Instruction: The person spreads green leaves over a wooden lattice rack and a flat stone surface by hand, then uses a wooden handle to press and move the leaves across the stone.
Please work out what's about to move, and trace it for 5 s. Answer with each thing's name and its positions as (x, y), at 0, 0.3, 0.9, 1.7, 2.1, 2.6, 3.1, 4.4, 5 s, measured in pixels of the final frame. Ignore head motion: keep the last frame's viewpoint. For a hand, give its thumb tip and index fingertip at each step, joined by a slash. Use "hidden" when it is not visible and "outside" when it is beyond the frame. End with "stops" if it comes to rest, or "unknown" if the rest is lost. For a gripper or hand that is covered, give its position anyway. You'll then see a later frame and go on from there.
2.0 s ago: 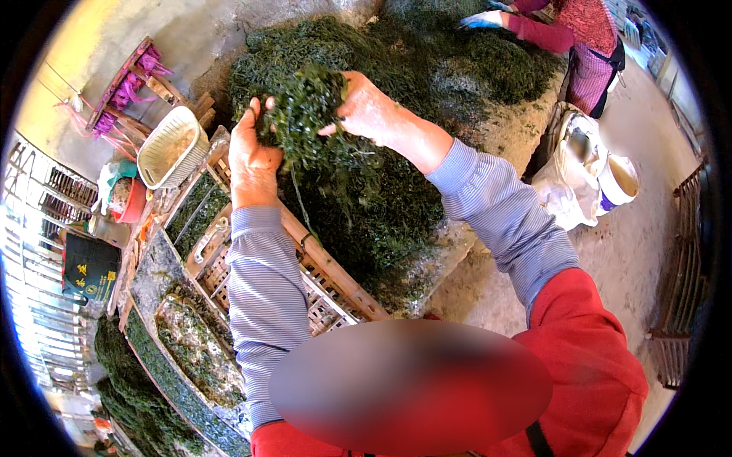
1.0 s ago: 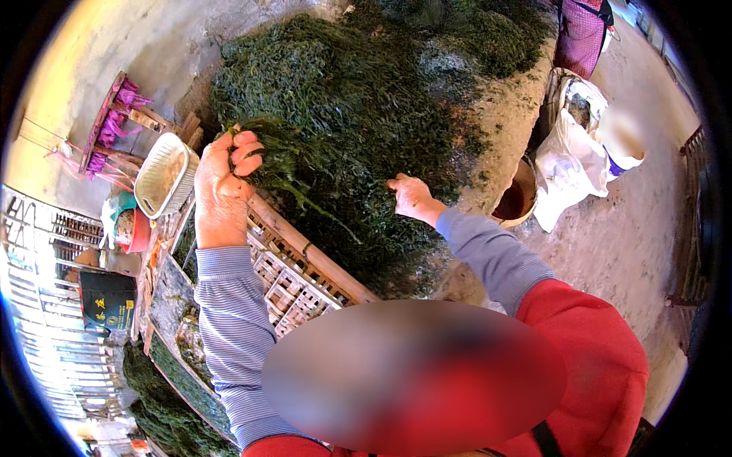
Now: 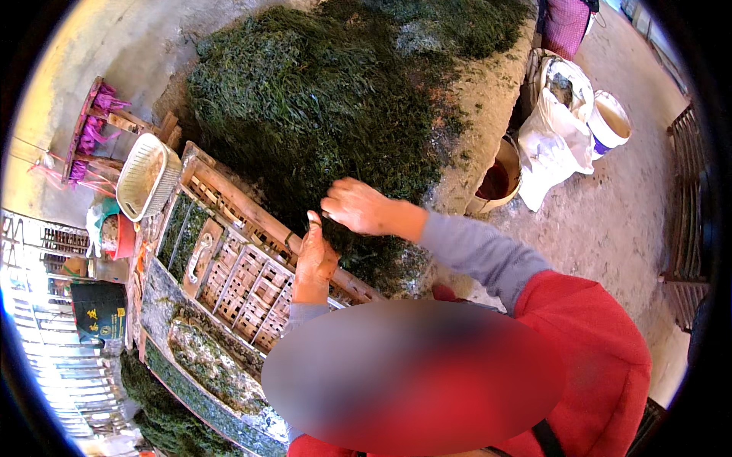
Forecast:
bunch of dark green leaves: (336, 238) (299, 201) (232, 174) (308, 149) (305, 211) (347, 215) outside (233, 247) (221, 272)
left hand: (310, 210)/(330, 213) (269, 181)/(276, 182) (195, 150)/(216, 141) (297, 161)/(321, 154) (296, 191)/(302, 200) (334, 226)/(342, 228) (245, 225)/(247, 204) (217, 277)/(215, 266) (221, 287)/(219, 285)
right hand: (333, 215)/(337, 209) (364, 177)/(371, 143) (376, 157)/(373, 146) (300, 132)/(284, 108) (358, 181)/(364, 181) (351, 175)/(322, 199) (233, 11)/(242, 20) (248, 179)/(246, 182) (212, 275)/(220, 274)

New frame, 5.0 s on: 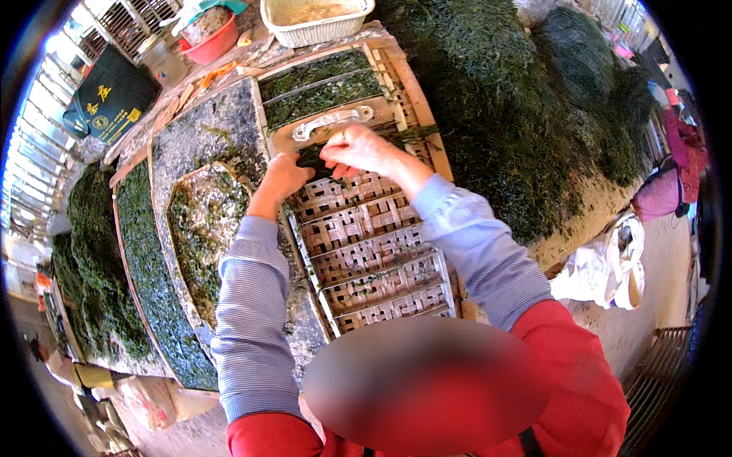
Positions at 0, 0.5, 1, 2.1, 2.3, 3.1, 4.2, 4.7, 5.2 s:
bunch of dark green leaves: (332, 157) (368, 151) (347, 154) (334, 156) (331, 160) (327, 158) (341, 154) (347, 152) (350, 149)
left hand: (310, 171)/(302, 167) (284, 180)/(289, 157) (305, 193)/(310, 164) (363, 163)/(369, 142) (386, 171)/(393, 144) (251, 191)/(244, 177) (265, 188)/(269, 173) (292, 148)/(294, 140) (296, 169)/(297, 162)
right hand: (331, 151)/(335, 158) (315, 175)/(327, 169) (500, 186)/(499, 175) (424, 144)/(415, 135) (423, 151)/(416, 133) (367, 163)/(370, 143) (308, 201)/(299, 183) (310, 194)/(302, 186) (329, 181)/(320, 163)

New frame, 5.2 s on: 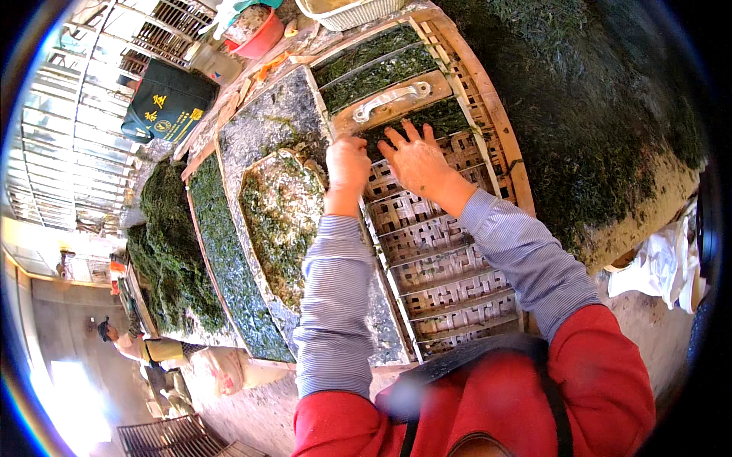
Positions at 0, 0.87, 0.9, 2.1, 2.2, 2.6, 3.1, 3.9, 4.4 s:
wooden press board with white handle: (391, 103) (391, 103) (391, 103) (391, 103) (391, 103) (391, 103) (391, 103) (404, 133) (420, 131)
bunch of dark green leaves: (412, 127) (410, 131) (410, 131) (409, 131) (407, 130) (405, 131) (409, 128) (393, 102) (393, 102)
left hand: (361, 150)/(361, 143) (296, 200)/(288, 188) (311, 178)/(304, 163) (379, 156)/(377, 151) (381, 155)/(378, 150) (436, 131)/(427, 130) (398, 140)/(388, 140) (392, 162)/(368, 120) (392, 159)/(365, 120)
right hand: (393, 160)/(383, 143) (466, 136)/(478, 125) (469, 139)/(482, 131) (430, 141)/(438, 133) (440, 119)/(448, 122) (441, 133)/(446, 122) (435, 137)/(444, 133) (394, 142)/(392, 127) (526, 166)/(541, 124)

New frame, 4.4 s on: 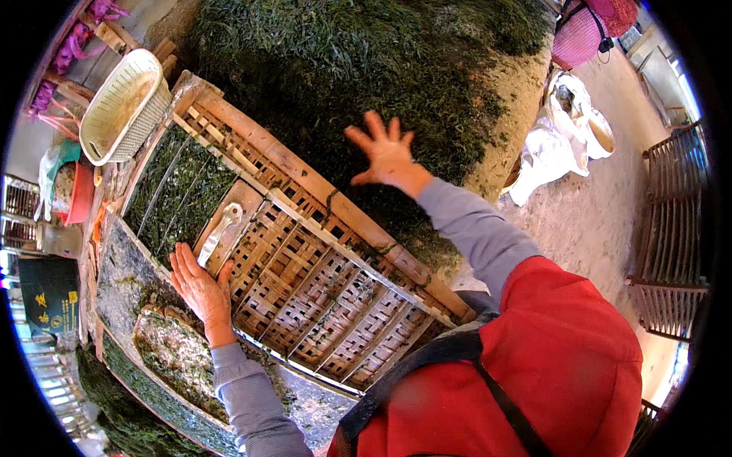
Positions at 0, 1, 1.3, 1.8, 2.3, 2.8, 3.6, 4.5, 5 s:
bunch of dark green leaves: hidden (379, 121) (370, 91) (353, 120) (323, 141) (344, 62) (313, 99) (382, 157) (381, 153)
left hand: (228, 261)/(183, 242) (227, 257)/(178, 242) (228, 154)/(230, 106) (326, 97)/(336, 110) (280, 102)/(307, 106) (308, 42)/(321, 42) (267, 78)/(307, 74) (378, 162)/(382, 154) (358, 109)/(367, 110)
right hand: (354, 179)/(348, 129) (386, 130)/(377, 108) (377, 99)/(366, 58) (370, 110)/(352, 64) (395, 125)/(384, 114) (385, 55)/(375, 22) (393, 160)/(384, 145) (375, 123)/(356, 100) (391, 224)/(390, 213)

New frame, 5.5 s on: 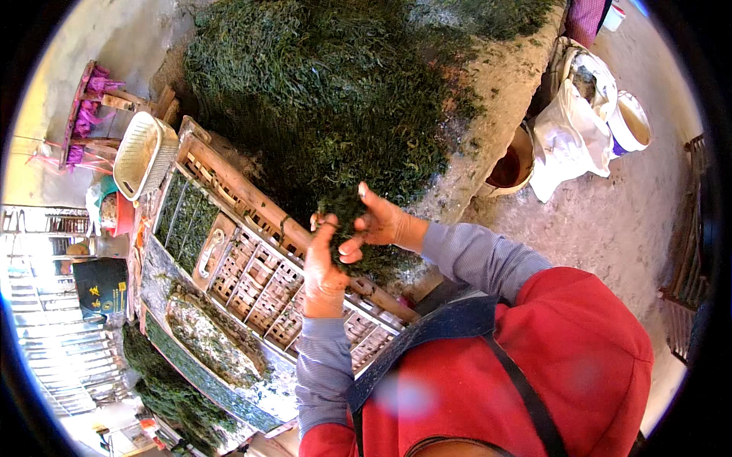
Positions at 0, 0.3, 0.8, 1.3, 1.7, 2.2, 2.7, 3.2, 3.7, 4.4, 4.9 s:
bunch of dark green leaves: (342, 219) (341, 227) (249, 233) (240, 259) (236, 264) (243, 254) (240, 257) (236, 263) stops
left hand: (331, 216)/(346, 209) (344, 238)/(344, 237) (234, 259)/(233, 258) (234, 277)/(230, 270) (201, 309)/(196, 300) (238, 285)/(229, 278) (234, 288)/(227, 281) (235, 290)/(222, 280) (271, 245)/(259, 229) (257, 359)/(240, 359) (235, 354)/(230, 351)
right hand: (358, 187)/(332, 209) (326, 182)/(327, 189) (257, 163)/(255, 166) (236, 254)/(240, 251) (238, 271)/(245, 257) (287, 234)/(286, 226) (315, 192)/(314, 184) (258, 223)/(247, 212) (234, 242)/(231, 237) (259, 251)/(243, 242) (252, 264)/(249, 250)

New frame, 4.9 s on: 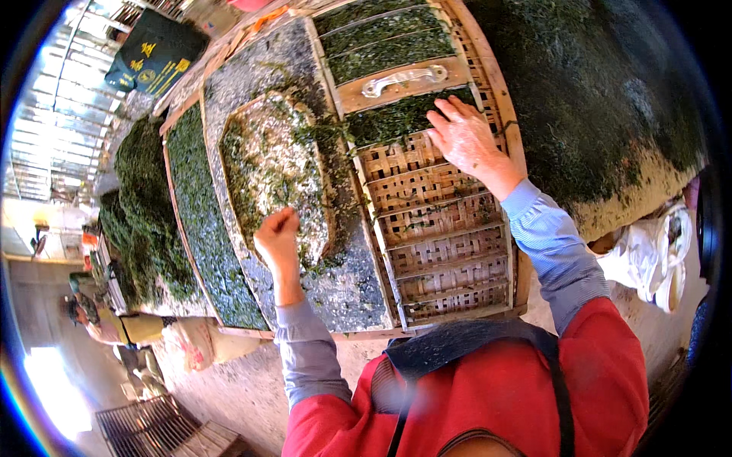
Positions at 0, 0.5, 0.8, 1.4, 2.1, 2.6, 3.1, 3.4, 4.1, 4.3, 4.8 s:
bunch of dark green leaves: (406, 115) (414, 113) (417, 112) (404, 118) (416, 112) (407, 112) (414, 112) (417, 111) stops
left hand: (296, 215)/(292, 207) (337, 155)/(329, 123) (343, 126)/(343, 114) (353, 139)/(359, 131) (354, 134)/(358, 120) (380, 148)/(394, 131) (339, 124)/(335, 112) (357, 174)/(353, 151) (351, 111)/(352, 104) (384, 120)/(379, 114) (383, 127)/(396, 113)
right hand: (433, 129)/(436, 114) (374, 165)/(366, 136) (367, 166)/(362, 141) (422, 125)/(407, 116) (391, 146)/(382, 131) (440, 110)/(443, 112) (384, 155)/(376, 133) (398, 155)/(387, 140) (532, 190)/(530, 183) (511, 125)/(508, 119) (464, 114)/(454, 110)

